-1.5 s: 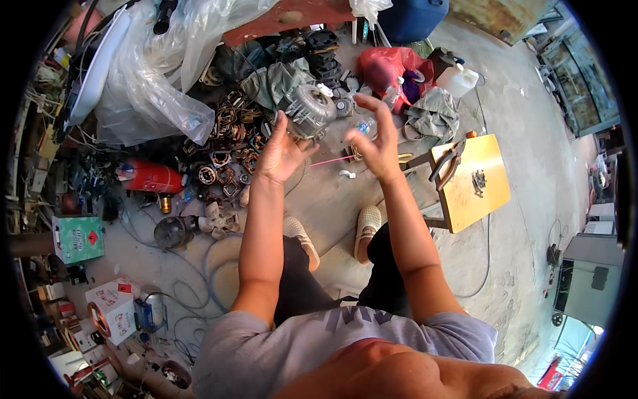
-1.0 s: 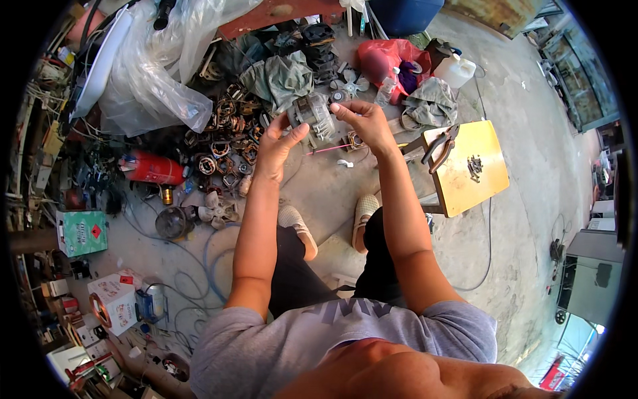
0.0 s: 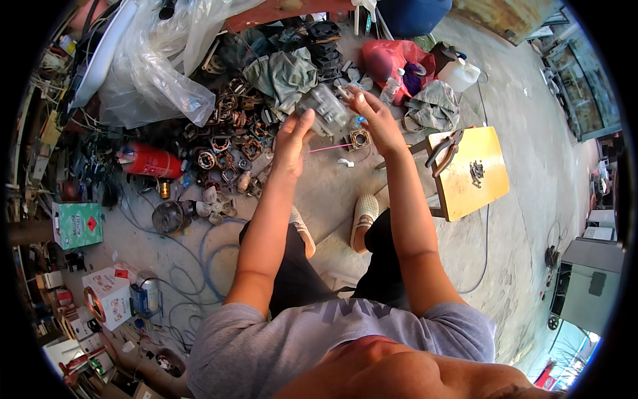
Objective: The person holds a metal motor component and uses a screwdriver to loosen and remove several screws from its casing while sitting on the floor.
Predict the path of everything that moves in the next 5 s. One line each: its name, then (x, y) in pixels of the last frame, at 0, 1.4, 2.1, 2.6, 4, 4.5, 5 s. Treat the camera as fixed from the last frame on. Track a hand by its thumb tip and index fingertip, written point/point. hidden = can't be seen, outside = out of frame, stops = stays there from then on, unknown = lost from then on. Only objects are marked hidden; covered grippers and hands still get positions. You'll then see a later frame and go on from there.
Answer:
gray metal motor: (325, 109) (329, 108) (304, 85) (294, 78) (302, 85) (334, 113) (362, 127)
black-handled ratchet wrench: hidden hidden hidden hidden (378, 136) (379, 143) (408, 167)
left hand: (310, 111)/(313, 104) (316, 111)/(325, 114) (285, 90)/(301, 91) (280, 84)/(291, 88) (282, 94)/(303, 95) (329, 130)/(327, 113) (368, 155)/(347, 120)
right hand: (352, 98)/(347, 91) (344, 93)/(351, 87) outside outside (375, 114)/(368, 116) (376, 119)/(378, 99) (407, 145)/(395, 146)

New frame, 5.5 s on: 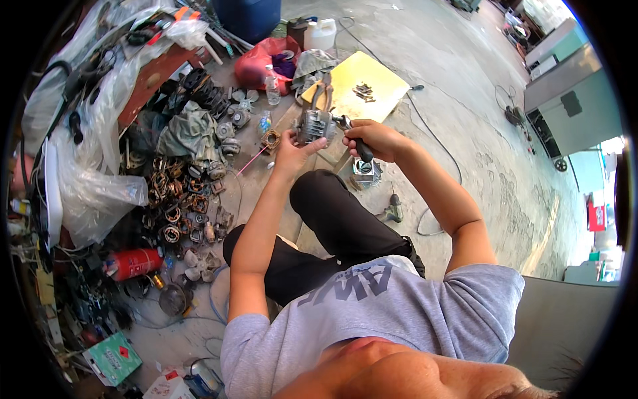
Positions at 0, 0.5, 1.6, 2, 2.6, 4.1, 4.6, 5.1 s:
gray metal motor: (315, 127) (359, 114) (354, 109) (356, 109) (357, 110) (358, 110) (354, 110) (359, 119)
black-handled ratchet wrench: (356, 141) (388, 113) (379, 102) (374, 106) (400, 109) (387, 117) (381, 130) (394, 117)
left hand: (324, 140)/(301, 130) (369, 116)/(355, 118) (364, 124)/(347, 91) (363, 124)/(347, 93) (364, 123)/(348, 91) (360, 124)/(349, 92) (361, 122)/(346, 92) (362, 113)/(347, 105)
right hand: (346, 132)/(343, 135) (379, 109)/(379, 112) (368, 98)/(369, 98) (374, 112)/(368, 100) (399, 119)/(399, 104) (393, 121)/(392, 121) (381, 145)/(384, 119) (392, 126)/(395, 104)

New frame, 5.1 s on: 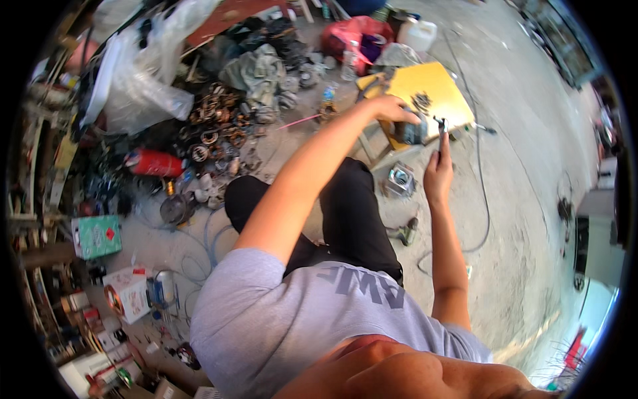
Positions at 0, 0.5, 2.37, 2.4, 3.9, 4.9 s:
gray metal motor: (410, 129) (410, 126) (403, 125) (402, 124) (411, 116) (402, 113)
black-handled ratchet wrench: (442, 143) (441, 159) (438, 161) (437, 160) (452, 142) (432, 132)
left hand: (414, 124)/(405, 110) (418, 137)/(413, 99) (410, 121)/(404, 108) (411, 121)/(405, 109) (420, 135)/(409, 97) (414, 119)/(401, 99)
right hand: (436, 151)/(448, 130) (438, 167)/(441, 150) (432, 169)/(438, 152) (431, 171)/(437, 154) (452, 144)/(441, 135) (423, 146)/(428, 128)

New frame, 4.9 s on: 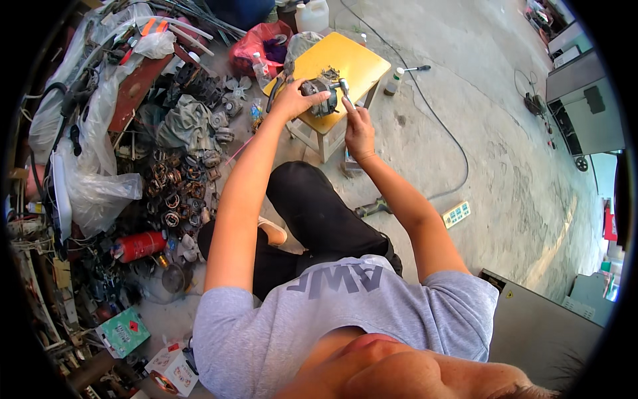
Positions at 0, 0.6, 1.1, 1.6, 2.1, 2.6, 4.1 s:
black-handled ratchet wrench: (349, 101) (361, 68) (369, 73) (386, 69) (367, 67) (361, 62) hidden
left hand: (328, 97)/(311, 85) (315, 91)/(302, 93) (310, 102)/(313, 118) (312, 103)/(306, 115) (296, 113)/(297, 131) (235, 117)/(242, 129) (195, 125)/(199, 125)
right hand: (350, 118)/(345, 99) (360, 74)/(360, 69) (335, 96)/(329, 91) (383, 78)/(395, 67) (372, 73)/(375, 67) (365, 61)/(371, 56) (105, 5)/(106, 0)

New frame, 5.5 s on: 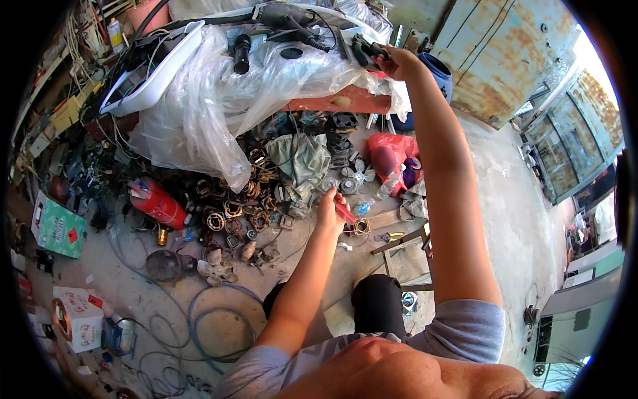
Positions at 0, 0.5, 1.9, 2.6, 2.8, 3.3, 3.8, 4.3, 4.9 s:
red-handled screwdriver: (340, 206) (368, 214) (475, 257) (475, 257) (475, 257) (475, 257) (475, 257) (475, 257) (468, 246)
long black-handled screwdriver: (376, 51) (430, 224) (460, 317) (461, 319) (463, 317) (459, 316) (470, 303) (480, 295) (476, 253)
small round metal cap: hidden hidden hidden (440, 259) (438, 256) (456, 267) (463, 263) stops
left hand: (333, 186)/(336, 193) (373, 206)/(383, 209) (443, 277)/(452, 243) (442, 281)/(450, 246) (440, 280)/(449, 245) (443, 279)/(451, 245) (447, 281)/(451, 245) (440, 284)/(456, 244) (426, 281)/(444, 245)
right hand: (381, 45)/(378, 50) (410, 227)/(407, 221) (445, 343)/(446, 330) (444, 339)/(450, 321) (447, 338)/(450, 319) (443, 336)/(446, 318) (448, 318)/(453, 311) (463, 310)/(475, 297) (467, 252)/(467, 256)

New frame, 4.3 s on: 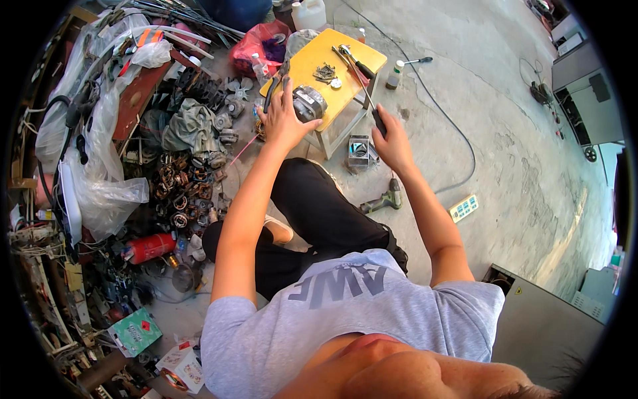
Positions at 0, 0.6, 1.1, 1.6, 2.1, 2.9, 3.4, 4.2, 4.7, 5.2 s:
red-handled screwdriver: (351, 66) (346, 61) (351, 80) (356, 105) (356, 111) stops
long black-handled screwdriver: (370, 101) (336, 63) stops
left hand: (319, 123)/(289, 80) (301, 132)/(280, 91) (301, 122)/(303, 80) (320, 117)/(299, 82) (307, 120)/(311, 82) (320, 119)/(299, 110) stops
right hand: (377, 128)/(380, 105) (351, 67)/(359, 70) (357, 64)/(372, 70) (389, 111)/(380, 109) (388, 111)/(380, 109) (382, 109)/(376, 120) (380, 117)/(377, 121) (374, 111)/(368, 120) (377, 114)/(373, 124) (377, 107)/(368, 118)

